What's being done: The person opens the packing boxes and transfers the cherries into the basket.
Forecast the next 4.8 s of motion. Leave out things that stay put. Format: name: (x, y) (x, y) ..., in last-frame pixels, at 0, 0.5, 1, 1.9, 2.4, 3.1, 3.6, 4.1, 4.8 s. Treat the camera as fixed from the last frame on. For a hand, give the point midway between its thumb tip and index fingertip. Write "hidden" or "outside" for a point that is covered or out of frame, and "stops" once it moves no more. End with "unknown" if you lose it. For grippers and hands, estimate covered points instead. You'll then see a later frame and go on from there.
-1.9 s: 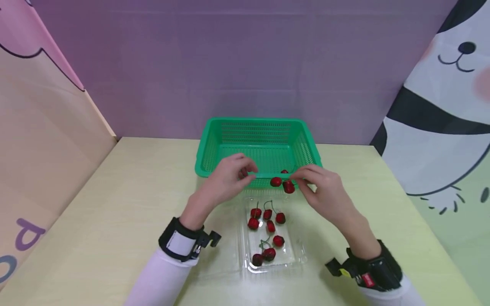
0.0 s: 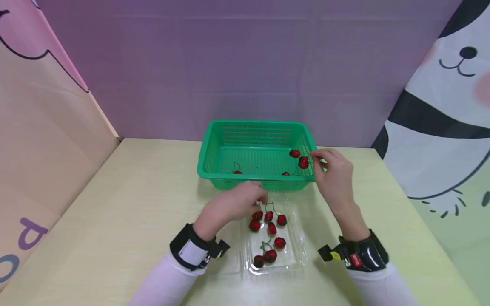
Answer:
bunch of three red cherries: (300, 158) (299, 162) (300, 169) (299, 173) stops
pair of red cherries: (256, 220) (256, 220) (257, 223) (260, 234) (260, 233) (260, 228) (261, 227) (262, 223) (263, 210)
left hand: (265, 208) (263, 210) (264, 214) (263, 221) (267, 220) (272, 218) (274, 215) (275, 212) (274, 198)
right hand: (314, 155) (311, 158) (309, 163) (307, 168) (307, 169) (306, 169) (306, 169) (305, 168) (296, 176)

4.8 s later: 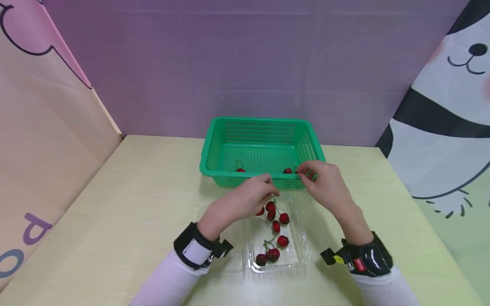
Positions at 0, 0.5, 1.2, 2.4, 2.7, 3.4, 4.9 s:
pair of red cherries: (266, 208) (268, 199) (266, 177) (242, 158) (238, 158) (233, 164) (232, 169)
left hand: (277, 196) (276, 188) (269, 166) (239, 145) (235, 146) (231, 152) (233, 157)
right hand: (299, 174) (296, 181) (287, 198) (275, 224) (276, 228) (281, 230) (279, 229)

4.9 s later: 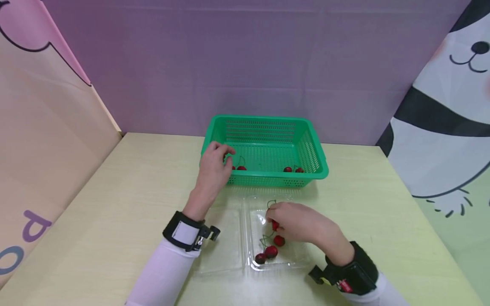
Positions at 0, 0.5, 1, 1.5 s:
pair of red cherries: (277, 233) (276, 228) (274, 221) (275, 212)
left hand: (233, 156) (237, 156) (241, 157) (246, 158)
right hand: (279, 228) (278, 223) (277, 217) (279, 209)

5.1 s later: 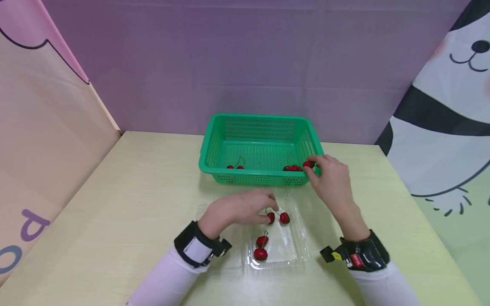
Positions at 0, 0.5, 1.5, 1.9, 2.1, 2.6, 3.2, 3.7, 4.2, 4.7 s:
pair of red cherries: (278, 218) (278, 219) (274, 216) (276, 213) (279, 206) (279, 200) (273, 190) (270, 186) (266, 176) (259, 162)
left hand: (275, 217) (275, 218) (278, 209) (278, 203) (279, 199) (277, 191) (271, 183) (268, 179) (262, 170) (251, 157)
right hand: (308, 164) (308, 164) (308, 166) (308, 166) (308, 165) (307, 165) (303, 165) (297, 169) (286, 188) (274, 209)

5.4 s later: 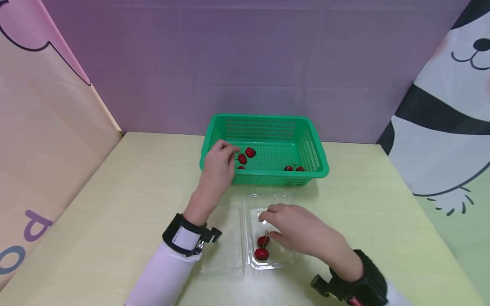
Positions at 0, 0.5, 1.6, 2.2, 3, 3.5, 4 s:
pair of red cherries: (247, 156) (239, 161) (232, 166) (233, 167) hidden hidden hidden
pair of red cherries: (263, 248) (263, 248) (262, 248) (261, 250) (262, 240) (265, 223) (269, 203)
left hand: (238, 153) (233, 156) (230, 160) (232, 161) (236, 160) stops
right hand: (269, 230) (270, 233) (268, 242) (267, 243) (272, 233) (271, 220) (275, 200)

